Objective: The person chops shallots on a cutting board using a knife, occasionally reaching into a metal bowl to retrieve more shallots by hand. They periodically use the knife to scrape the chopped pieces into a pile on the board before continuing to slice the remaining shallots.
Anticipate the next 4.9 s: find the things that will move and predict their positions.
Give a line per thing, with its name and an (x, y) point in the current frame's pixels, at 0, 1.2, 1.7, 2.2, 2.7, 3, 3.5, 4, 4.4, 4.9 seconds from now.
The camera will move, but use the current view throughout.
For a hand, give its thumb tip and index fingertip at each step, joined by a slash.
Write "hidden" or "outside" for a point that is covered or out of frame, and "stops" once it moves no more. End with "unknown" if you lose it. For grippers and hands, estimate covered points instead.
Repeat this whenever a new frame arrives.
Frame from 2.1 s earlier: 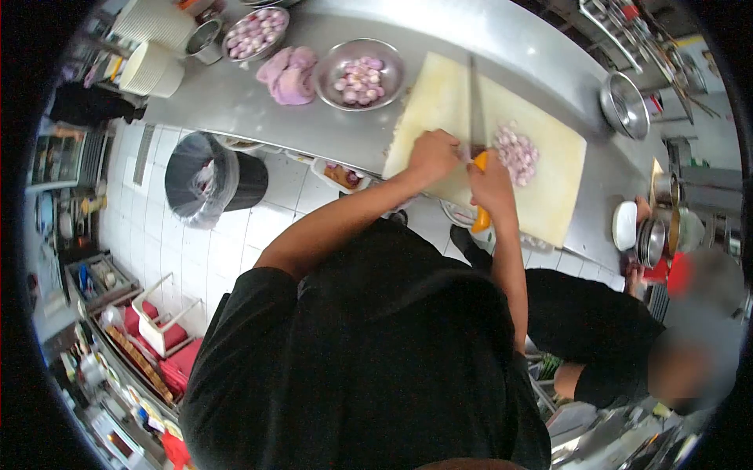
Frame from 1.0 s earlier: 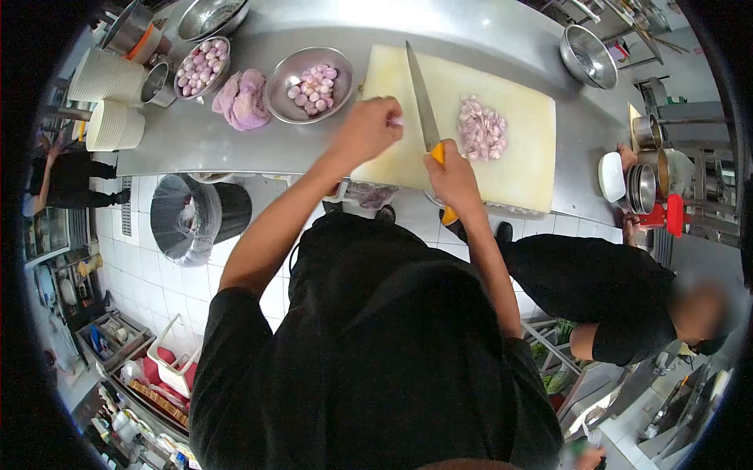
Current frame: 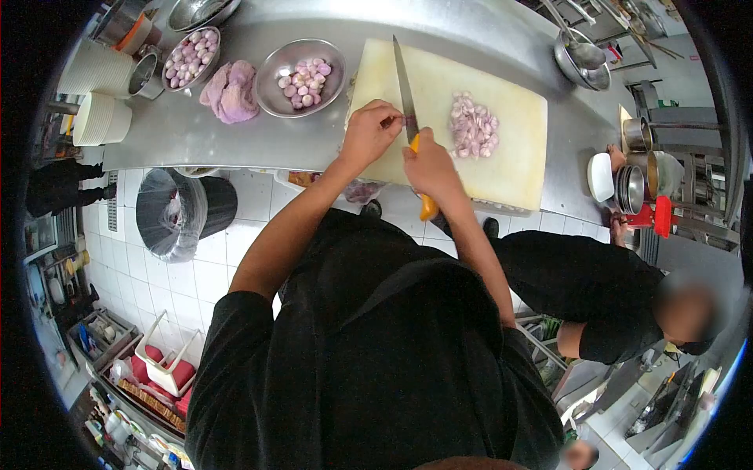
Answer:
large knife with yellow handle: (411, 122) (482, 140) (507, 140) (511, 137) (429, 129) (447, 133) (444, 136) (437, 128) (436, 121) (435, 121)
pile of chopped shallots: (474, 127) (500, 134) (521, 136) (526, 133) (519, 135) stops
peeled shallot: (402, 121) (402, 122) (402, 122) (402, 122) (405, 123) (422, 125) stops
left hand: (400, 121)/(399, 115) (401, 122)/(399, 118) (401, 122)/(401, 118) (402, 121)/(399, 118) (408, 125)/(406, 118) (421, 128)/(424, 121) stops
right hand: (408, 151)/(422, 146) (474, 164)/(485, 162) (497, 161)/(505, 161) (498, 156)/(508, 155) (424, 155)/(438, 151) (442, 161)/(456, 156) (438, 163)/(452, 159) (433, 153)/(446, 149) (432, 147)/(443, 145) (428, 146)/(440, 142)

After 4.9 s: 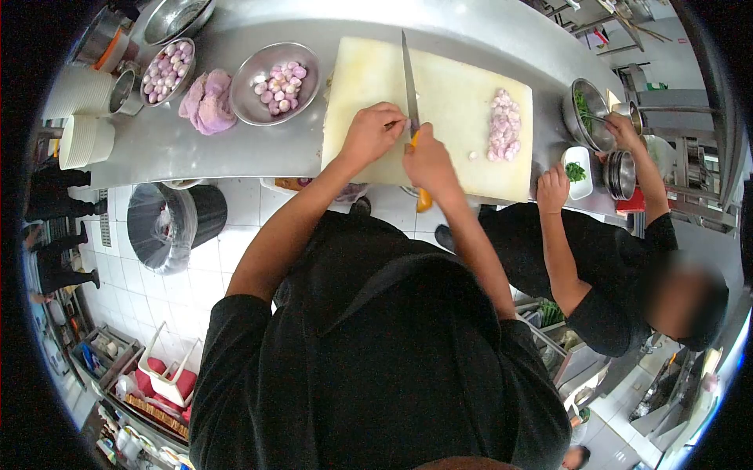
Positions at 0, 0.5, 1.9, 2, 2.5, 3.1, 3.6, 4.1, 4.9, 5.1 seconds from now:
large knife with yellow handle: (414, 117) (420, 122) (413, 120) (416, 125) (408, 116) (415, 127) stops
right hand: (409, 144)/(421, 139) (416, 150)/(427, 145) (407, 147)/(420, 142) (412, 151)/(426, 146) (402, 147)/(414, 138) (410, 155)/(424, 147) (407, 162)/(418, 152) (415, 164)/(425, 155) (413, 153)/(423, 146) (411, 158)/(420, 149)

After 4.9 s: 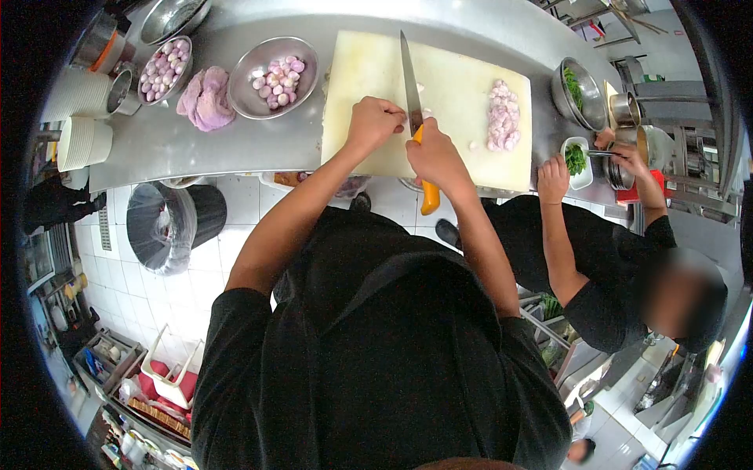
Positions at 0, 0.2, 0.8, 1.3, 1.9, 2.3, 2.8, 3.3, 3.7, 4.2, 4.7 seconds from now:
large knife with yellow handle: (415, 116) (413, 120) (413, 121) (415, 116) (411, 118) (409, 113) (404, 116) (431, 117) (426, 118) (416, 122) (417, 128)
peeled shallot: (405, 119) (404, 119) (404, 120) (405, 120) (404, 119) (404, 118) (433, 117) stops
peeled shallot: hidden hidden hidden hidden hidden hidden hidden hidden (390, 121) (398, 107) (403, 112)
left hand: (403, 116)/(401, 118) (402, 117)/(402, 118) (401, 117)/(401, 118) (402, 117)/(402, 119) (402, 115)/(401, 117) (406, 117)/(403, 120) (346, 96)/(340, 83) (289, 80)/(284, 69) (390, 127)/(388, 115) (396, 112)/(394, 102) (401, 116)/(400, 110)
right hand: (413, 143)/(423, 136) (411, 147)/(420, 138) (413, 150)/(421, 142) (415, 143)/(423, 135) (411, 146)/(418, 139) (405, 144)/(414, 135) (400, 147)/(413, 139) (428, 144)/(439, 133) (424, 147)/(437, 139) (414, 150)/(428, 144) (415, 155)/(430, 150)

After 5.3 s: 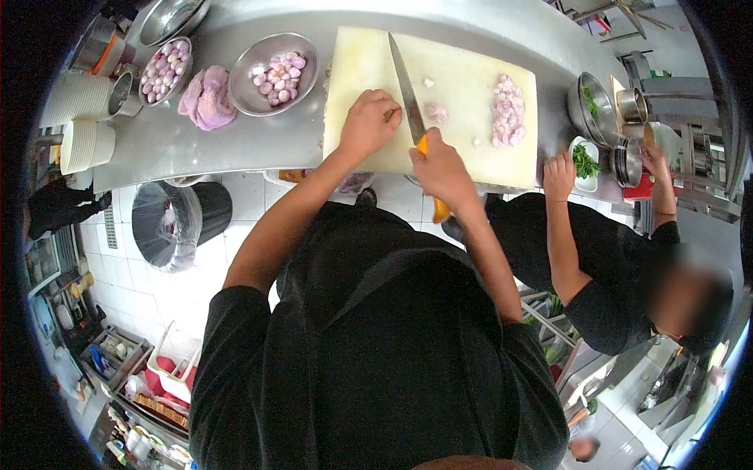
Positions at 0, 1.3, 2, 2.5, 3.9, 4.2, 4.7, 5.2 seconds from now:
large knife with yellow handle: (415, 122) (405, 106) (415, 109) (396, 112) (417, 114) (417, 114) (413, 118) (403, 111)
peeled shallot: hidden hidden hidden hidden (300, 62) (300, 55) (397, 120) (396, 116)
left hand: (397, 113)/(396, 110) (395, 112)/(395, 109) (395, 110)/(395, 104) (446, 277)/(448, 263) (301, 65)/(297, 61) (307, 59)/(302, 49) (396, 122)/(399, 114) (390, 121)/(393, 115)
right hand: (414, 152)/(429, 146) (404, 131)/(417, 124) (413, 137)/(427, 130) (392, 144)/(408, 133) (412, 143)/(426, 136) (412, 144)/(427, 137) (409, 148)/(425, 141) (398, 141)/(412, 135)

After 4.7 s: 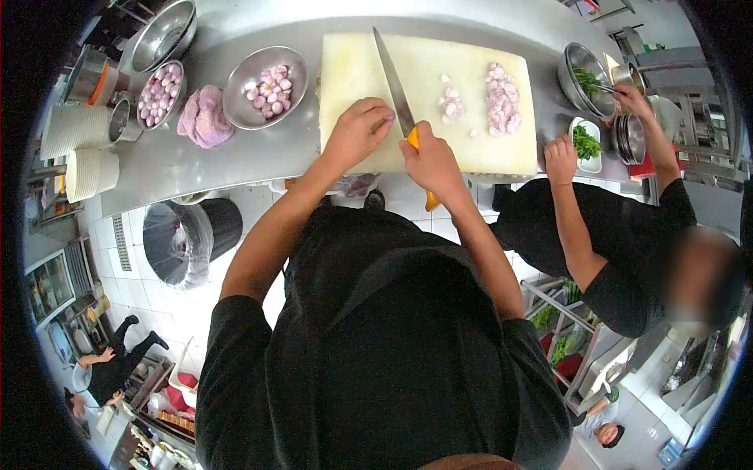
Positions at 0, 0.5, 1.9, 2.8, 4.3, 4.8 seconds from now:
large knife with yellow handle: (405, 115) (395, 109) (411, 115) (409, 112) (398, 109) (420, 114)

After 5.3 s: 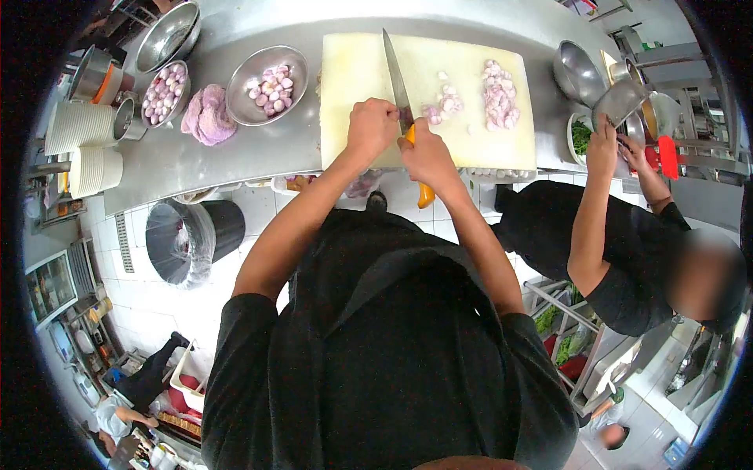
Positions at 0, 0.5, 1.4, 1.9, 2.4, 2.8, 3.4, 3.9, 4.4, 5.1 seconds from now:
large knife with yellow handle: (405, 115) (408, 118) (402, 114) (417, 104) (448, 111) (417, 107) (416, 108) (417, 108) (405, 116) (396, 104)
peeled shallot: hidden hidden hidden hidden hidden (282, 70) (328, 92) (376, 118) (387, 118) (389, 116)
left hand: (394, 113)/(395, 115) (392, 112)/(393, 114) (390, 112)/(391, 115) (391, 112)/(393, 110) (277, 96)/(273, 86) (285, 82)/(285, 75) (338, 68)/(339, 61) (368, 129)/(378, 119) (388, 122)/(388, 114) (384, 121)/(383, 115)
right hand: (401, 143)/(414, 136) (406, 143)/(417, 136) (402, 139)/(412, 133) (414, 129)/(426, 122) (443, 135)/(454, 131) (417, 134)/(429, 126) (415, 138)/(428, 127) (415, 139)/(428, 129) (405, 141)/(420, 132) (398, 132)/(410, 124)

